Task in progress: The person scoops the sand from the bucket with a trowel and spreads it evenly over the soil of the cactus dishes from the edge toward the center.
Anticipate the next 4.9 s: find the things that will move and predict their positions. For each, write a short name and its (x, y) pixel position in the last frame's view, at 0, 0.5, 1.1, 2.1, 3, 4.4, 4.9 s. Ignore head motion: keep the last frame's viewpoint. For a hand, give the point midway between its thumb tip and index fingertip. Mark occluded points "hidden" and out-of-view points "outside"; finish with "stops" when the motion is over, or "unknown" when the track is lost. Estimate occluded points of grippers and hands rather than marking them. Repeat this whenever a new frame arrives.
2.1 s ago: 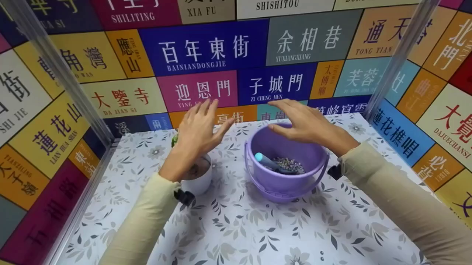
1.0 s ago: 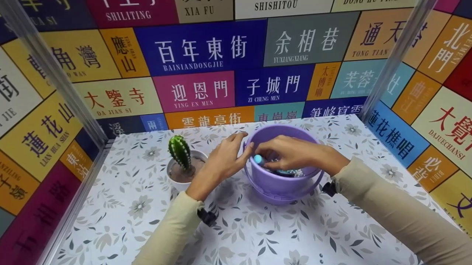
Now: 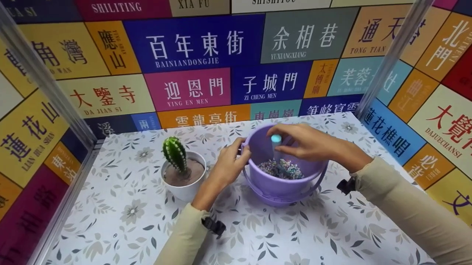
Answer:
light blue plastic trowel: (276, 147) (282, 157) (281, 160) (284, 159) (281, 167) (278, 159) (280, 156)
right hand: (276, 142) (289, 141) (290, 148) (294, 146) (292, 163) (292, 154) (296, 151)

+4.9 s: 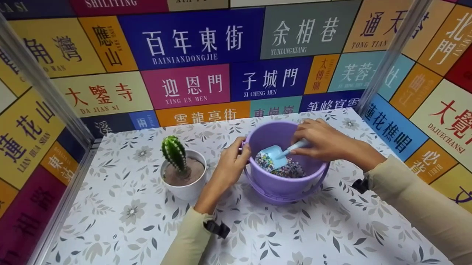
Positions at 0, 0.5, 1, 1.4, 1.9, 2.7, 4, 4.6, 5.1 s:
light blue plastic trowel: (282, 154) (282, 152) (282, 148) (282, 143) (269, 141) (241, 143) (226, 154) (221, 156) (215, 153)
left hand: (256, 139) (255, 139) (253, 135) (248, 131) (219, 131) (174, 133) (186, 162) stops
right hand: (297, 148) (299, 146) (300, 143) (300, 139) (286, 136) (257, 139) (240, 148) (235, 150) (230, 147)

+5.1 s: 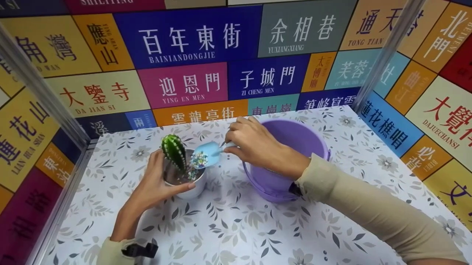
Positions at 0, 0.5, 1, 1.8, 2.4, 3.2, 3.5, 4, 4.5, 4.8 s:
light blue plastic trowel: (215, 152) (218, 151) (216, 150) (216, 147) (216, 144) (230, 135) (254, 124) (285, 122) (285, 141) (282, 147)
left hand: (186, 161) (183, 163) (187, 163) (184, 163) (186, 163) (184, 161) (170, 149) (160, 134) (214, 144) (234, 142)
right hand: (230, 145) (234, 142) (233, 142) (234, 138) (236, 133) (251, 127) (274, 119) (307, 119) (304, 134) (298, 138)

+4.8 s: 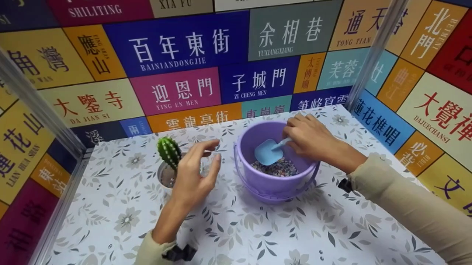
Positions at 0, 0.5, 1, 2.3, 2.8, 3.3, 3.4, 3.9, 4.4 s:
light blue plastic trowel: (274, 149) (275, 149) (274, 150) (274, 165) (273, 164) (271, 162) (272, 162) (273, 157) (274, 153)
left hand: (224, 145) (246, 139) stops
right hand: (290, 139) (288, 140) (289, 140) (287, 154) (285, 156) (287, 154) (288, 154) (290, 149) (291, 147)

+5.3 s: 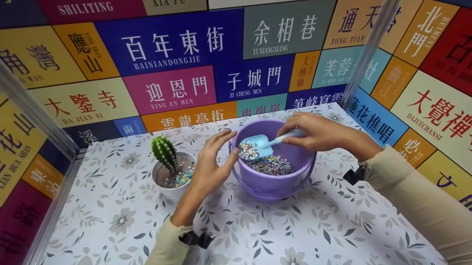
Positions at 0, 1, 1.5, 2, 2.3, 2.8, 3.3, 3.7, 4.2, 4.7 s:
light blue plastic trowel: (267, 144) (256, 139) (241, 140) (235, 147) (231, 148) (224, 149) (218, 151) (213, 148) (210, 149) (209, 149)
left hand: (241, 137) (179, 126) (148, 132) (146, 141) (155, 151) (172, 162) (176, 166) stops
right hand: (285, 138) (273, 134) (258, 136) (252, 141) (247, 143) (239, 142) (233, 143) (228, 141) (223, 141) (222, 141)

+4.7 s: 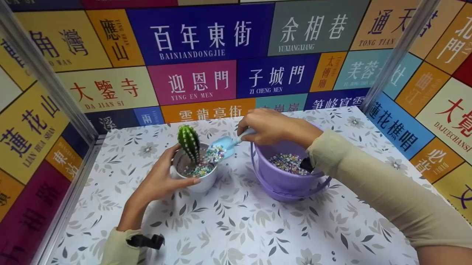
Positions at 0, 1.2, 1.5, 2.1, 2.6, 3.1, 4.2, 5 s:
light blue plastic trowel: (231, 144) (230, 141) (229, 141) (228, 141) (228, 139) (226, 136) stops
right hand: (245, 136) (245, 134) (245, 133) (244, 133) (244, 131) (243, 128) (242, 129) (240, 126)

